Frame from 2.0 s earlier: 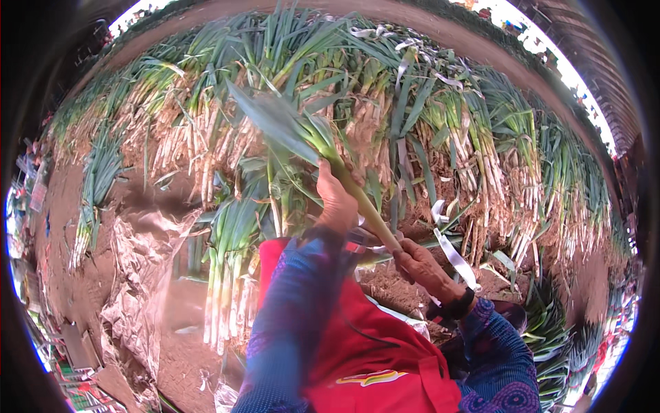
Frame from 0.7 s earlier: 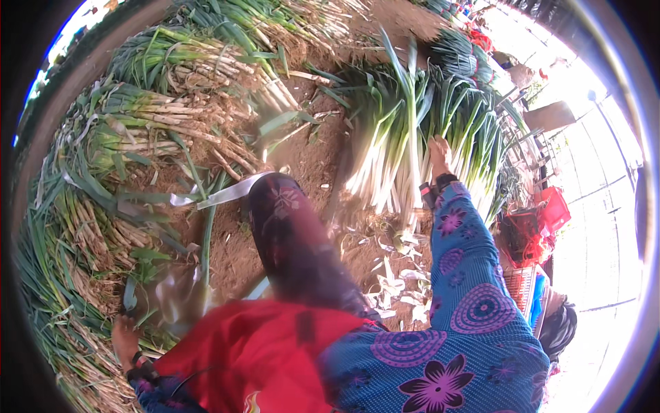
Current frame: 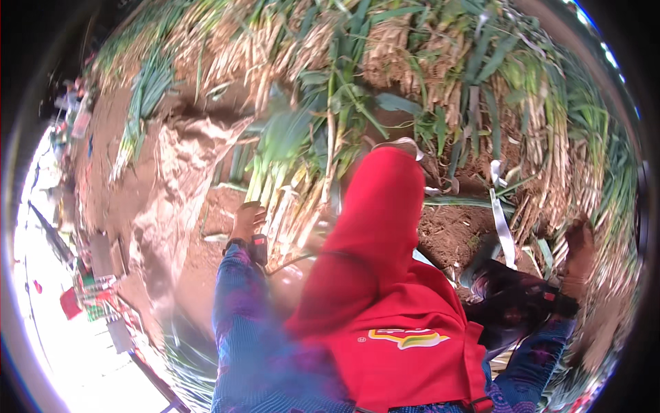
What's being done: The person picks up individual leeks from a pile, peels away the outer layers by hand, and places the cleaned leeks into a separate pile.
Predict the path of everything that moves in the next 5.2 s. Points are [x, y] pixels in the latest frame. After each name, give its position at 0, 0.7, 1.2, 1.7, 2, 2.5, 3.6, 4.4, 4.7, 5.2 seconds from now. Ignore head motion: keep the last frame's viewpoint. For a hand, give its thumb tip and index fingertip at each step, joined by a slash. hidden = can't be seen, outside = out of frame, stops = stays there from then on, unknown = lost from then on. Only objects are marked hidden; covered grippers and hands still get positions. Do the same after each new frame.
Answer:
slender leek: hidden hidden hidden [472, 205] [474, 235] [491, 221] [472, 135] [400, 86] [420, 88] [498, 128]
left hand: [259, 203]/[259, 201] [330, 179]/[325, 177] [320, 110]/[319, 114] [493, 249]/[489, 249] [482, 243]/[482, 239] [459, 189]/[464, 203] [473, 110]/[465, 108] [391, 65]/[388, 70] [426, 80]/[425, 80] [478, 141]/[480, 134]
right hand: [585, 228]/[579, 217] [514, 216]/[509, 215] [497, 192]/[491, 191] [495, 196]/[476, 198] [484, 229]/[479, 224] [520, 279]/[505, 258] [480, 152]/[485, 149] [564, 229]/[565, 225] [535, 217]/[534, 214] [498, 126]/[487, 122]

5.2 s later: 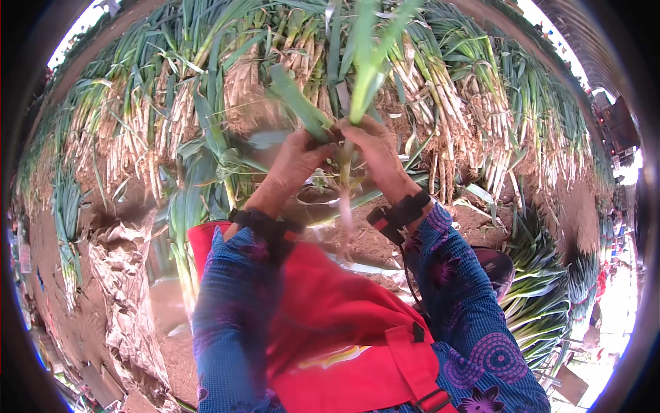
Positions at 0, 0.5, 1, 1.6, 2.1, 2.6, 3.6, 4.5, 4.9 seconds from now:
slender leek: [354, 122] [467, 143] [518, 196] [533, 232] [553, 336] [532, 297] hidden hidden hidden
large leek with long leaves: hidden hidden hidden hidden hidden hidden hidden [288, 129] [355, 201]
outer leek leaf with sheath: [304, 108] [312, 157] [255, 152] hidden hidden hidden hidden hidden hidden
left hand: [336, 147]/[338, 138] [308, 150]/[308, 149] [232, 154]/[235, 153] [366, 211]/[368, 168] [355, 211]/[350, 201] [375, 249]/[399, 224] [250, 249]/[238, 247] [360, 181]/[368, 193] [397, 255]/[392, 262]
right hand: [345, 124]/[336, 124] [477, 127]/[472, 127] [546, 197]/[540, 196] [551, 233]/[546, 227] [568, 332]/[569, 327] [549, 289]/[550, 282] [405, 199]/[402, 201] [405, 184]/[390, 193] [398, 225]/[392, 232]

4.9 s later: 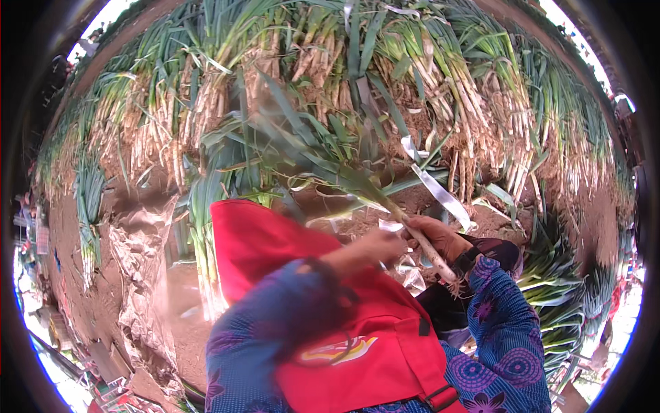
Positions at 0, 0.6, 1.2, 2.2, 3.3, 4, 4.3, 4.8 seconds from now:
large leek with long leaves: [368, 192] [422, 186] [448, 154] [418, 129] [330, 135] [335, 123] [332, 126] [334, 129]
left hand: [407, 248]/[401, 255] [431, 197]/[432, 194] [431, 151]/[431, 146] [385, 131]/[389, 141] [328, 111]/[333, 112] [334, 130]/[330, 116] [334, 137]/[325, 126] [337, 140]/[332, 128]
right hand: [410, 218]/[404, 225] [457, 282]/[463, 252] [441, 242]/[441, 218] [434, 236]/[437, 202] [455, 153]/[456, 157] [343, 147]/[341, 145] [339, 149]/[334, 147] [349, 162]/[342, 161]

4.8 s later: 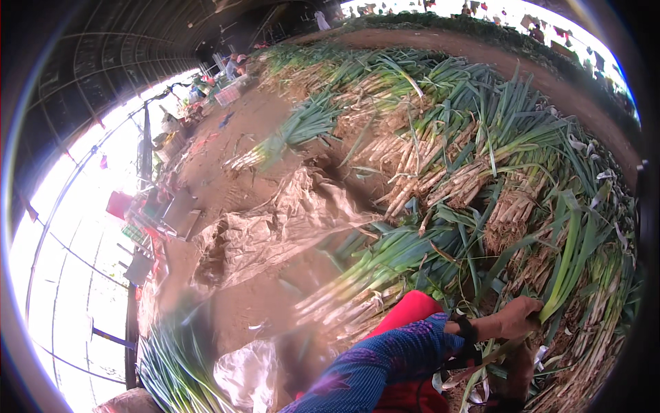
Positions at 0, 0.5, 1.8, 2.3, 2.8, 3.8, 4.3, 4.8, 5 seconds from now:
large leek with long leaves: [538, 320] [541, 310] [533, 312] [533, 315] [506, 282] [522, 311] [522, 287] [520, 266] [497, 271]
left hand: [533, 329]/[538, 317] [544, 310]/[549, 302] [535, 315]/[539, 299] [539, 321]/[549, 307] [507, 244]/[510, 233] [516, 311]/[527, 300] [529, 310]/[536, 288] [528, 271]/[517, 259] [502, 242]/[491, 229]
right hand: [519, 343]/[515, 337] [522, 336]/[515, 328] [532, 334]/[529, 329] [532, 340]/[527, 335] [508, 408]/outside [492, 371]/[492, 372] [498, 393]/[504, 390] [498, 407]/[514, 403] outside

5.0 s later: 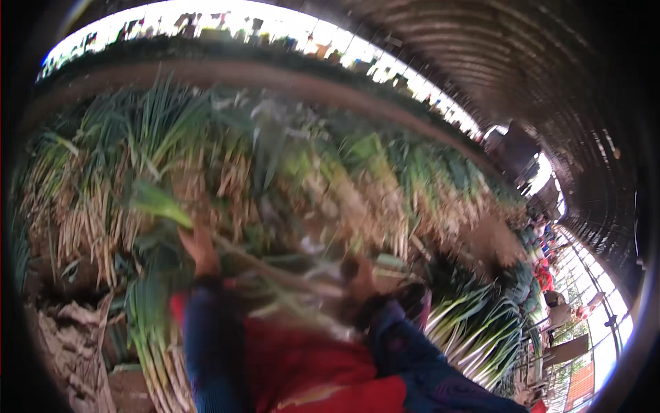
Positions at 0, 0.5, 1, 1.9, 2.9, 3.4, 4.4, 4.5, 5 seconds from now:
large leek with long leaves: [211, 237] [202, 250] [194, 254] [194, 263] [196, 262] [192, 258] [275, 246] [314, 244] [464, 265]
pale strip of leek skin: hidden [385, 254] [362, 265] [311, 272] [282, 281] [280, 284] hidden hidden hidden
left hand: [195, 216]/[182, 217] [156, 217]/[150, 226] [141, 224]/[145, 239] [150, 233]/[149, 245] [151, 212]/[157, 219] [151, 211]/[159, 215] [268, 241]/[276, 243] [330, 262]/[333, 267] [333, 223]/[336, 229]
right hand: [344, 274]/[354, 257] [395, 248]/[394, 250] [364, 260]/[359, 260] [308, 267]/[304, 266] [305, 302]/[304, 298] [300, 305]/[300, 304] [324, 293]/[311, 290] [359, 290]/[345, 290] [457, 303]/[453, 299]

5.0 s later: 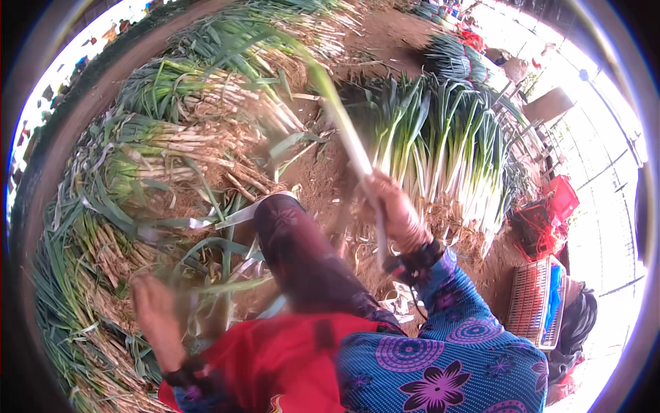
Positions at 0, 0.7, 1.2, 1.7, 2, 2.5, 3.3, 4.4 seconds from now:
leek with dark green leaves: hidden hidden hidden hidden hidden [228, 376] outside [83, 359]
left hand: [134, 282]/[145, 277] [231, 387]/[229, 382] outside [233, 378]/[226, 384] [235, 377]/[225, 382] [225, 371]/[230, 373] outside [90, 365]/[97, 357]
right hand: [373, 182]/[363, 176] [242, 169]/[233, 161] [206, 211]/[203, 211] [211, 221]/[209, 221] [213, 228]/[213, 229] [213, 233]/[214, 235] [193, 246]/[194, 249] [154, 354]/[151, 350]

